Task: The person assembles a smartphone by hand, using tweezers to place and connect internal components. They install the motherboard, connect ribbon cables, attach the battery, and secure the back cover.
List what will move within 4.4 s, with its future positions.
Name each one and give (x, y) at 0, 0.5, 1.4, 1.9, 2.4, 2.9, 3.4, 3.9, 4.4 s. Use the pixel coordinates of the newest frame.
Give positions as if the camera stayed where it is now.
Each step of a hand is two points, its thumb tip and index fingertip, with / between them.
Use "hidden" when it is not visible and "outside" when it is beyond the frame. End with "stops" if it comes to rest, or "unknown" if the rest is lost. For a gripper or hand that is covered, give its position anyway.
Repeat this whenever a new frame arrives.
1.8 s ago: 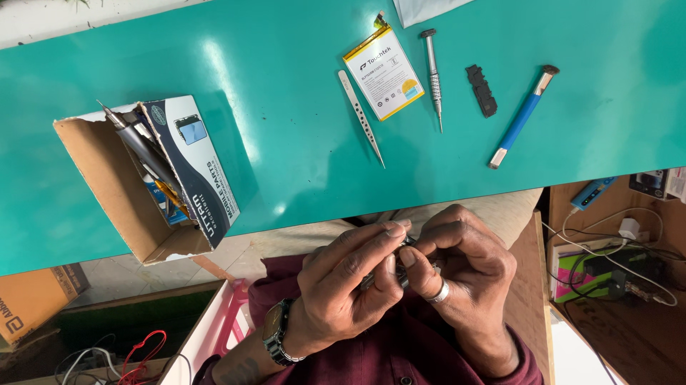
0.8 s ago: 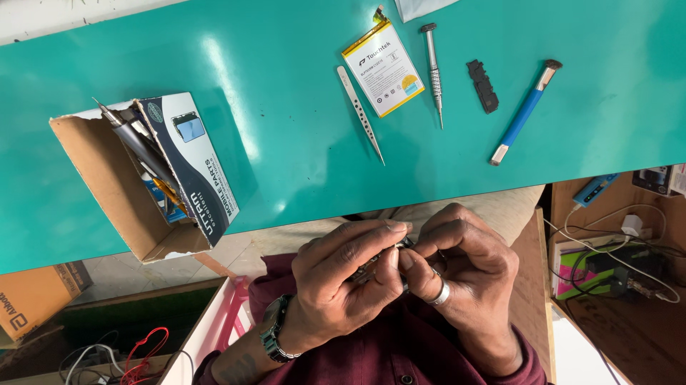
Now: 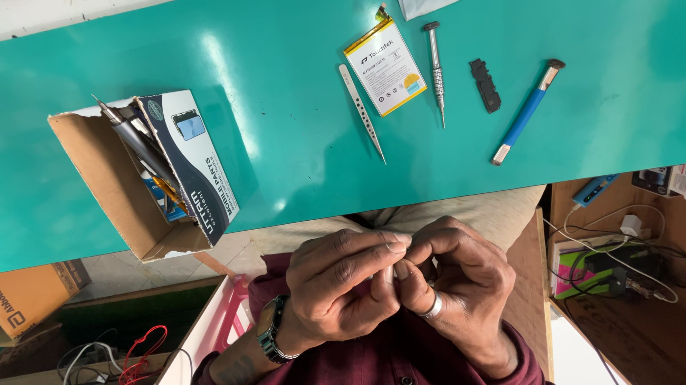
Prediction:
opened smartphone: (394, 272) (393, 272) (317, 180) (312, 160) stops
perforated metal tweezers: (362, 112) (362, 112) (362, 112) (362, 112) (361, 132) (399, 138) (388, 139) (366, 174) (366, 175)
left hand: (390, 262)/(395, 244) (392, 261)/(397, 245) (320, 133)/(318, 113) (308, 150)/(310, 120) (317, 149)/(309, 123) (319, 149)/(315, 126) stops
right hand: (394, 266)/(413, 254) (394, 268)/(414, 254) (335, 164)/(343, 146) (331, 153)/(334, 135) (372, 142)/(362, 129) (379, 141)/(390, 132) (354, 136)/(374, 128) (344, 154)/(363, 162) (343, 155)/(362, 164)

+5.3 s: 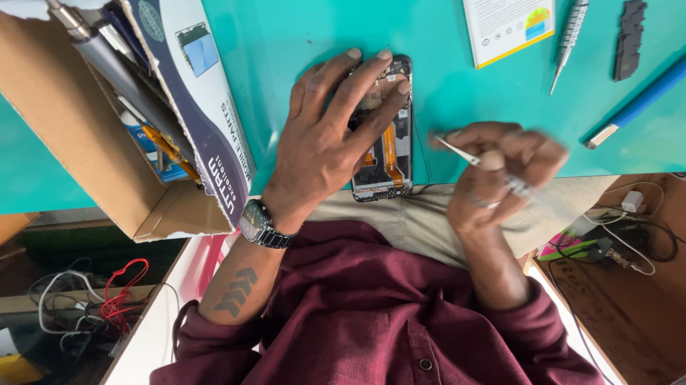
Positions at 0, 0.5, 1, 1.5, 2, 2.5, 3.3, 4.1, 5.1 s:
opened smartphone: (383, 128) (385, 129) (386, 129) (386, 130) (387, 131) (389, 136) (388, 135) (395, 121) (479, 286)
perforated metal tweezers: (508, 180) (478, 154) (459, 157) (440, 169) (424, 193) (430, 223) (430, 241) (496, 142) (496, 142)
left hand: (372, 121)/(401, 96) (376, 119)/(407, 94) (381, 123)/(407, 98) (378, 122)/(408, 96) (381, 122)/(413, 93) (381, 123)/(411, 99) (384, 123)/(415, 96) (411, 196)/(434, 123) (482, 281)/(481, 201)
right hand: (487, 146)/(502, 125) (451, 134)/(479, 137) (430, 138)/(459, 146) (422, 145)/(442, 160) (419, 180)/(427, 186) (424, 208)/(432, 212) (425, 230)/(434, 233) (431, 209)/(445, 189) (492, 252)/(533, 240)

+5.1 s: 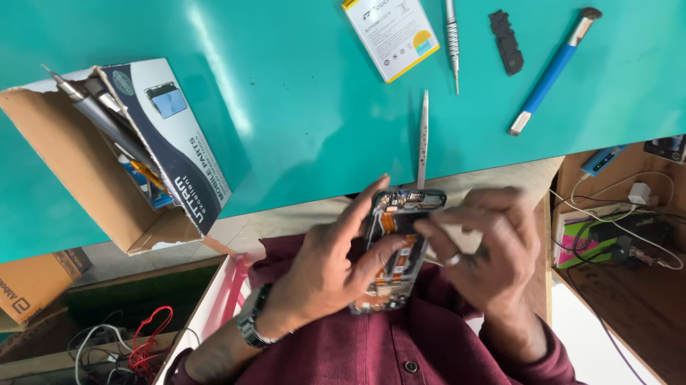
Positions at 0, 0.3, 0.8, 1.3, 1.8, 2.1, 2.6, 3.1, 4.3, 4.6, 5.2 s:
opened smartphone: (394, 251) (415, 261) (428, 260) (421, 258) (423, 261) (422, 266) (423, 266) (423, 264) (431, 258) stops
left hand: (400, 249)/(381, 177) (418, 258)/(402, 187) (427, 263)/(423, 232) (423, 259)/(411, 238) (413, 249)/(409, 199) (411, 249)/(417, 212) (418, 253)/(419, 214) (426, 258)/(422, 214) (438, 267)/(425, 235) stops
right hand: (414, 226)/(441, 207) (419, 232)/(437, 219) (440, 241)/(460, 230) (433, 229)/(446, 217) (436, 236)/(447, 224) (430, 243)/(445, 229) (430, 245)/(449, 236) (438, 238)/(454, 235) (443, 260)/(458, 233) stops

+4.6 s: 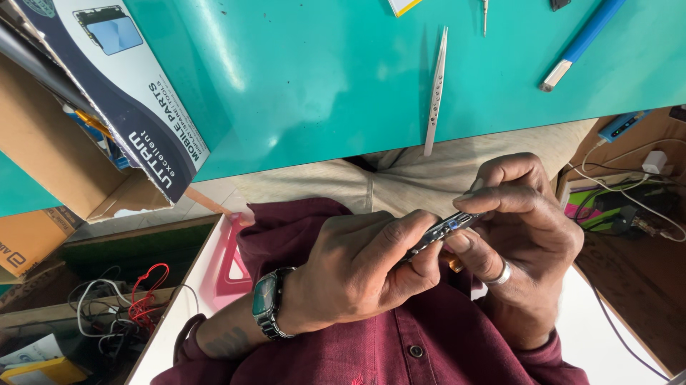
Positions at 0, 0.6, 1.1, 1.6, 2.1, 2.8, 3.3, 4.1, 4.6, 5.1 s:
opened smartphone: (434, 235) (434, 235) (437, 236) (434, 240) (430, 230) (427, 230) (413, 230) (418, 223) (434, 215) (449, 223)
left hand: (439, 245)/(427, 212) (438, 247)/(428, 214) (437, 248)/(430, 211) (435, 249)/(427, 213) (425, 239)/(420, 202) (415, 239)/(413, 200) (398, 234)/(405, 184) (394, 222)/(398, 160) (410, 238)/(415, 180) (409, 239)/(426, 202)
right hand: (448, 238)/(466, 205) (452, 238)/(463, 201) (448, 239)/(459, 209) (449, 247)/(457, 220) (440, 235)/(451, 211) (435, 234)/(445, 204) (416, 221)/(422, 180) (407, 238)/(420, 211) (429, 237)/(433, 219) (432, 261)/(438, 234)

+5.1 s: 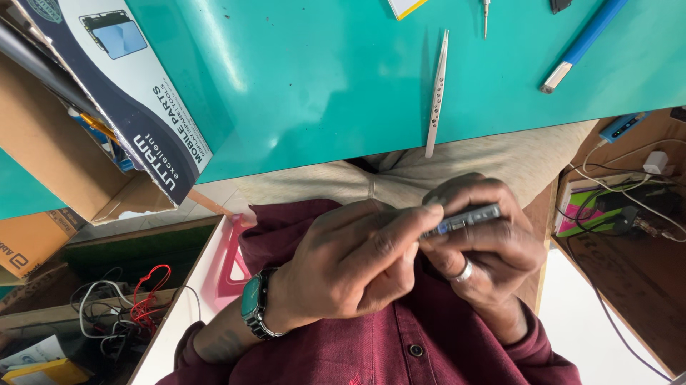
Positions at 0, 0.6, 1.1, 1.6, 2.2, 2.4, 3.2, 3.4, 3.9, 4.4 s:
opened smartphone: (450, 225) (463, 244) (456, 239) (449, 238) (399, 205) (404, 206) (396, 204) (392, 195) (333, 139) (323, 103)
left hand: (411, 240)/(427, 204) (415, 254)/(443, 236) (418, 254)/(439, 230) (422, 247)/(425, 220) (367, 189)/(372, 154) (375, 187)/(382, 153) (373, 179)/(375, 134) (377, 201)/(353, 122) (298, 161)/(296, 113) (288, 143)/(253, 83)
right hand: (433, 262)/(439, 235) (441, 280)/(468, 265) (442, 268)/(521, 250) (429, 263)/(507, 232) (386, 221)/(434, 132) (388, 206)/(429, 139) (378, 187)/(420, 152) (380, 169)/(424, 138) (481, 80)/(512, 41) (396, 155)/(403, 128)

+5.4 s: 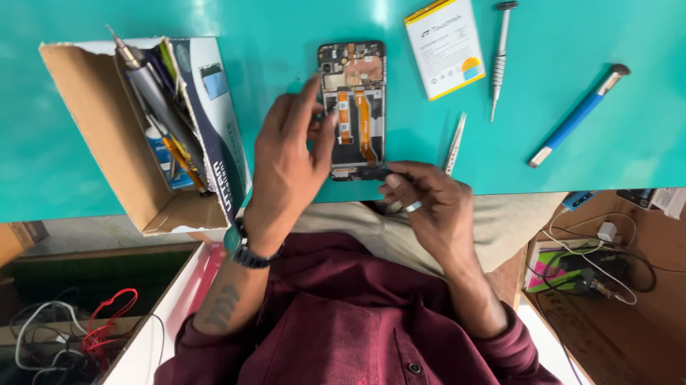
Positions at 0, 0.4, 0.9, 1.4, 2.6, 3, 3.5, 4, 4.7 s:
opened smartphone: (354, 111) (351, 111) (349, 112) (351, 111) (335, 137) (336, 149) (343, 147) (356, 112) (360, 112)
black plastic speaker cover: (377, 172) (343, 175) (338, 177) (334, 176) (363, 214) (410, 229) (430, 223) (390, 182) (369, 174)
left hand: (335, 119)/(319, 77) (328, 185)/(328, 151) (327, 186)/(327, 156) (327, 185)/(326, 158) (351, 210)/(345, 193) (367, 223)/(363, 212) (372, 217)/(360, 200) (367, 182)/(315, 99) (362, 178)/(319, 92)
right hand: (395, 183)/(397, 166) (364, 178)/(369, 166) (365, 178)/(375, 170) (359, 175)/(373, 165) (380, 219)/(385, 191) (408, 242)/(407, 216) (426, 233)/(422, 209) (392, 182)/(391, 172) (414, 74)/(484, 15)

